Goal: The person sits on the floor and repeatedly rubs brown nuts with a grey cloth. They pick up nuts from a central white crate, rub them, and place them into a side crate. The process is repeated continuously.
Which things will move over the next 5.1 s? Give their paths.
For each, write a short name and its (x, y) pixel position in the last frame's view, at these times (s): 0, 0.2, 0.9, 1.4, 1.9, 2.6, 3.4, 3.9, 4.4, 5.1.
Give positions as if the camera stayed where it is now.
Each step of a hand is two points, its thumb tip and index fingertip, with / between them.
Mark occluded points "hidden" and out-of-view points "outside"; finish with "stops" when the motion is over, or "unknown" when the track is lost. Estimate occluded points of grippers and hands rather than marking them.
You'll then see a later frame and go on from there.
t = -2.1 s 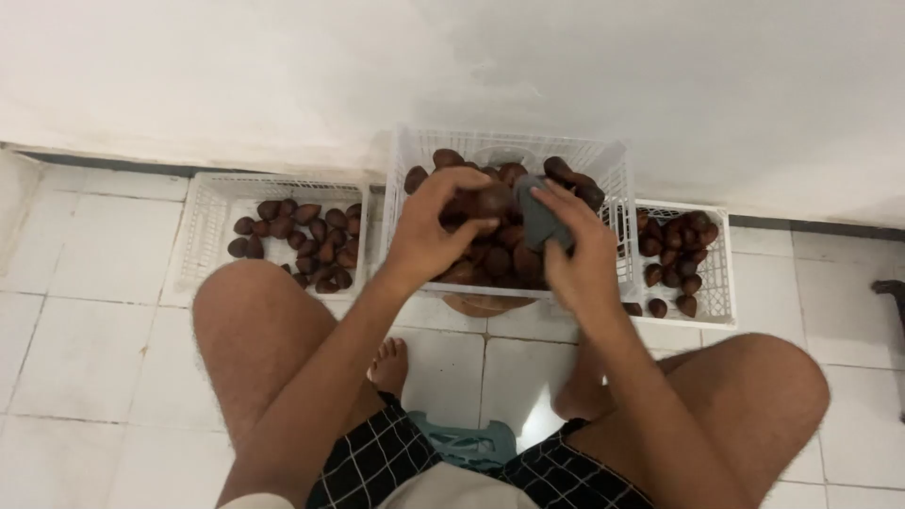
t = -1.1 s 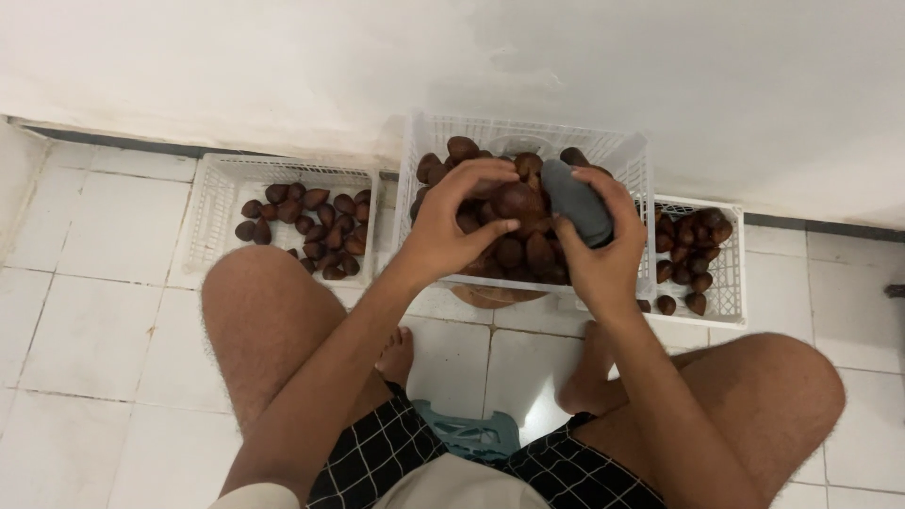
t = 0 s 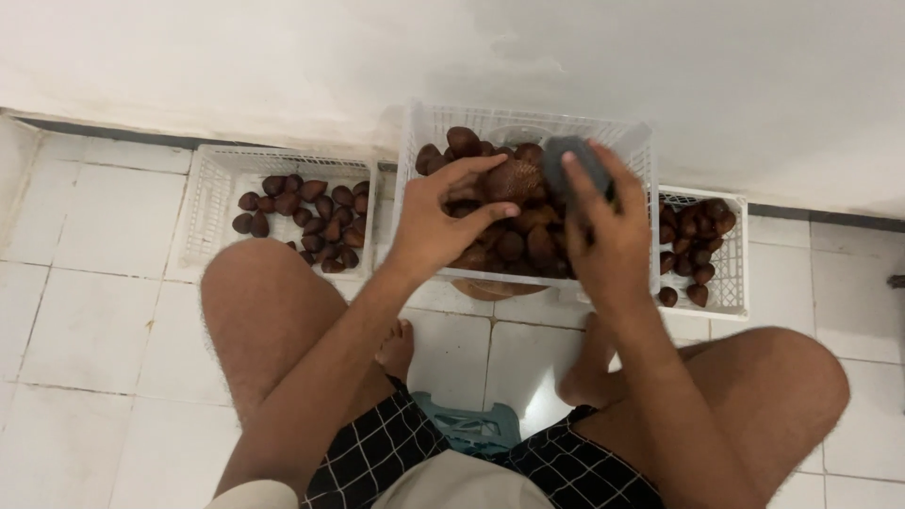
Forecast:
grey cloth with yellow lining: (573, 167) (537, 208) (554, 225) (554, 225) (561, 192) (569, 176) (529, 227) (496, 232) (495, 225) (515, 254)
brown teardrop-shaped nut: (512, 181) (496, 195) (524, 183) (524, 187) (498, 180) (496, 204) (370, 180) hidden hidden hidden
left hand: (520, 207)/(508, 155) (517, 219)/(512, 168) (527, 217)/(522, 159) (508, 192)/(531, 186) (513, 205)/(504, 154) (523, 230)/(505, 191) (397, 193)/(376, 168) (334, 234)/(316, 247) (304, 216)/(310, 218) (450, 200)/(446, 171)
right hand: (578, 193)/(566, 157) (541, 221)/(515, 215) (544, 196)/(559, 161) (549, 242)/(527, 238) (553, 202)/(545, 166) (569, 191)/(543, 169) (532, 224)/(510, 197) (496, 228)/(488, 211) (494, 221)/(486, 205) (509, 270)/(503, 225)

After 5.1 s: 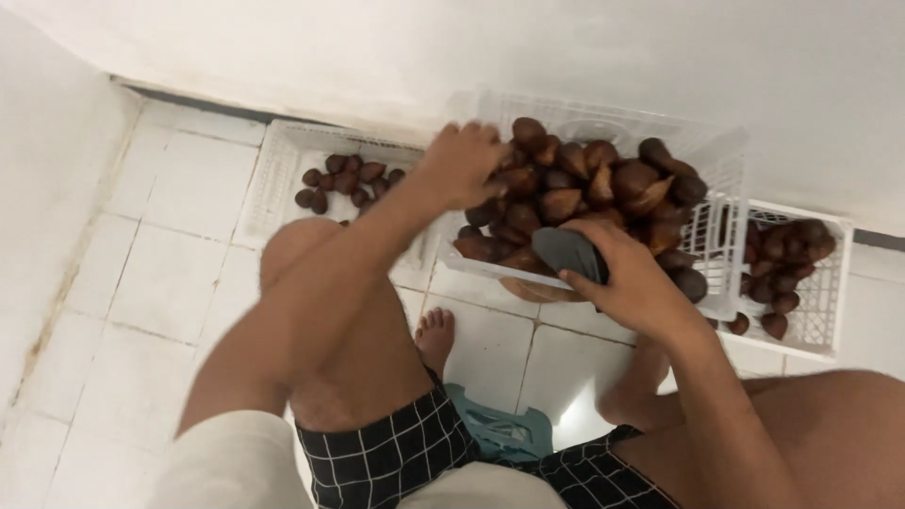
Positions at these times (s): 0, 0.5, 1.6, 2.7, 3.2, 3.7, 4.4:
grey cloth with yellow lining: (568, 253) (607, 258) (737, 186) (743, 184) (708, 181) (676, 196) (704, 179)
brown teardrop-shaped nut: hidden (525, 166) (646, 161) (644, 173) (671, 179) (663, 191) (641, 177)
left hand: (504, 190)/(503, 159) (533, 183)/(529, 152) (636, 166)/(660, 153) (638, 207)/(670, 142) (656, 211)/(684, 135) (655, 218)/(685, 156) (639, 206)/(640, 150)
right hand: (559, 270)/(559, 221) (607, 275)/(597, 223) (715, 206)/(751, 148) (724, 192)/(742, 145) (670, 195)/(694, 156) (640, 206)/(693, 141) (690, 194)/(684, 160)

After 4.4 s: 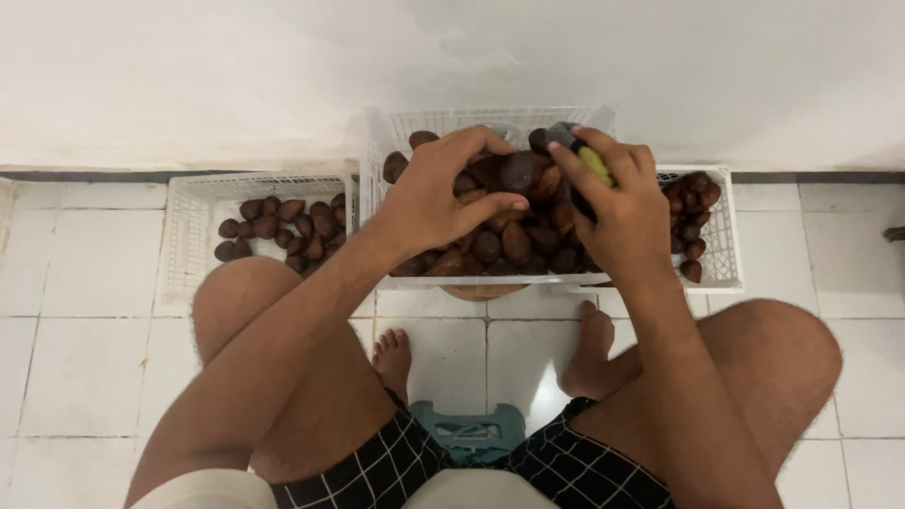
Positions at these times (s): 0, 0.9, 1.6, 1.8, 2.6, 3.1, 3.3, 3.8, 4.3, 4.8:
grey cloth with yellow lining: (577, 163) (571, 182) (549, 177) (582, 163) (585, 157) (536, 190) (579, 160) (536, 203) (587, 166) (566, 168)
brown teardrop-shaped nut: (518, 173) (510, 148) (525, 216) (516, 187) (528, 200) (501, 166) (523, 178) (500, 170) (516, 172) (504, 179)
left hand: (523, 199)/(511, 148) (515, 161)/(524, 129) (547, 197)/(535, 174) (512, 184)/(526, 185) (517, 185)/(540, 178) (490, 133)/(528, 131) (509, 168)/(530, 140) (514, 206)/(514, 137) (520, 206)/(522, 140) (518, 208)/(520, 151)
right hand: (571, 177)/(554, 149) (550, 192)/(594, 135) (557, 202)/(534, 145) (578, 173)/(580, 123) (588, 168)/(584, 110) (537, 201)/(512, 183) (574, 169)/(567, 125) (530, 207)/(512, 190) (585, 170)/(588, 117) (563, 173)/(551, 138)

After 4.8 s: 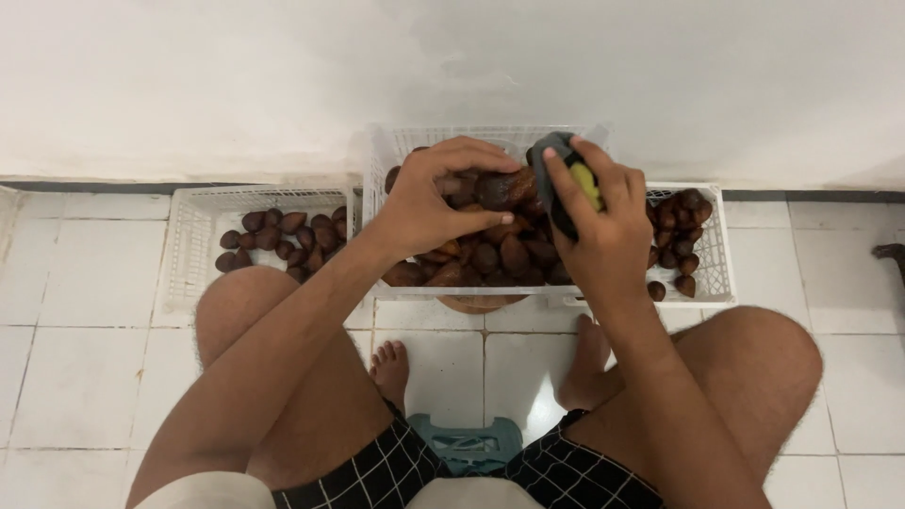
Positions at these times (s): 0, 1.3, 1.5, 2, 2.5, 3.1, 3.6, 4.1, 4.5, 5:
grey cloth with yellow lining: (561, 181) (531, 208) (539, 196) (545, 200) (551, 190) (515, 200) (516, 230) (524, 208) (490, 228) (518, 223)
brown teardrop-shaped nut: (503, 189) (492, 183) (498, 196) (491, 193) (500, 191) (546, 182) (546, 171) (538, 199) (532, 219) hidden
left hand: (516, 217)/(519, 164) (498, 206)/(518, 145) (499, 216)/(524, 152) (507, 214)/(523, 167) (505, 212)/(508, 164) (519, 165)/(495, 127) (523, 237)/(497, 198) (530, 214)/(503, 186) (515, 232)/(486, 195) (520, 243)/(514, 210)
right hand: (559, 185)/(548, 152) (531, 212)/(505, 196) (538, 198)/(519, 169) (535, 202)/(520, 178) (547, 205)/(539, 154) (532, 199)/(549, 149) (547, 198)/(551, 141) (537, 224)/(537, 192) (532, 231)/(532, 192) (528, 239)/(520, 206)

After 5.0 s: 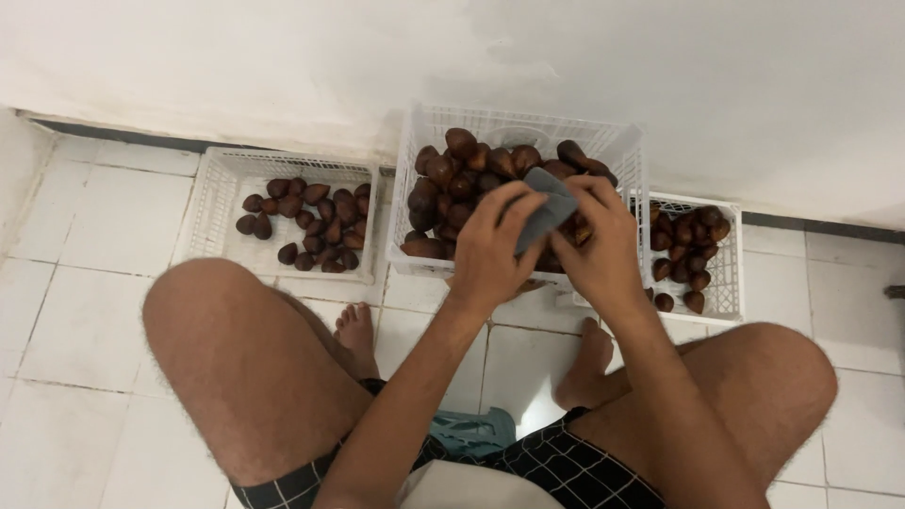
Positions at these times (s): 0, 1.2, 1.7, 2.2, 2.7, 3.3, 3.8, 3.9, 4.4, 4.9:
grey cloth with yellow lining: (546, 205) (519, 200) (477, 202) (259, 188) (231, 238) (227, 236) (251, 201) (260, 186) (364, 135) (407, 154)
brown teardrop-shaped nut: hidden hidden (523, 198) (479, 207) (346, 292) hidden hidden hidden hidden hidden
left hand: (544, 226)/(544, 191) (506, 171)/(511, 154) (499, 172)/(500, 149) (269, 175)/(256, 164) (238, 226)/(226, 218) (234, 222)/(221, 223) (263, 190)/(257, 174) (266, 169)/(269, 155) (338, 136)/(342, 127) (411, 166)/(424, 134)
right hand: (553, 223)/(549, 189) (555, 211)/(564, 162) (512, 214)/(534, 178) (480, 205)/(471, 176) (335, 301)/(339, 298) (347, 259)/(360, 239) (302, 247)/(292, 223) (293, 225)/(304, 201) (362, 139)/(389, 114) (388, 142)/(428, 118)

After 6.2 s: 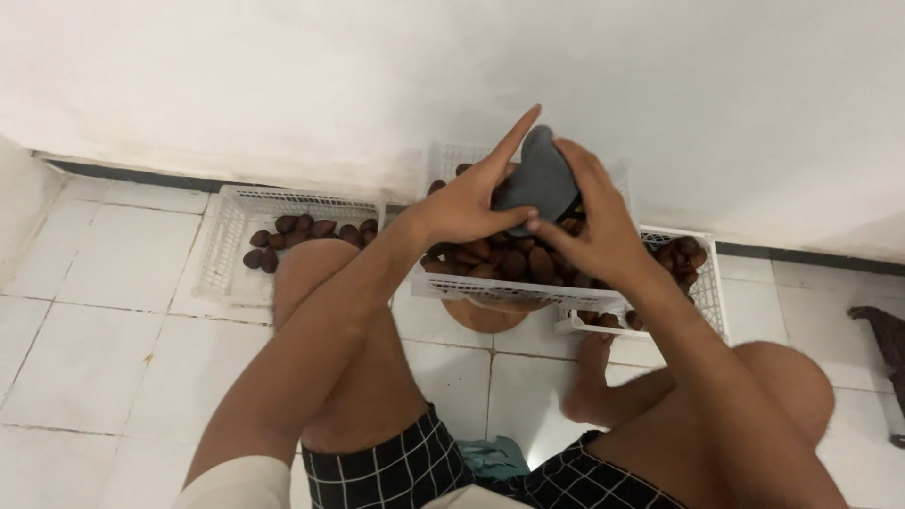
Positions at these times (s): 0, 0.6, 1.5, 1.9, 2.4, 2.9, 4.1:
grey cloth with yellow lining: (539, 181) (564, 173) (635, 155) (646, 146) (651, 146) (574, 178) (620, 148)
brown teardrop-shaped nut: hidden hidden hidden hidden hidden (539, 181) (561, 152)
left hand: (547, 213)/(546, 114) (553, 202)/(555, 124) (563, 197)/(570, 166) (539, 230)/(542, 215) (522, 283)/(546, 249) (564, 213)/(545, 170) (564, 174)/(566, 134)
right hand: (525, 225)/(551, 141) (556, 204)/(573, 145) (641, 152)/(652, 132) (668, 144)/(674, 130) (669, 142)/(671, 125) (562, 187)/(561, 151) (619, 150)/(622, 125)

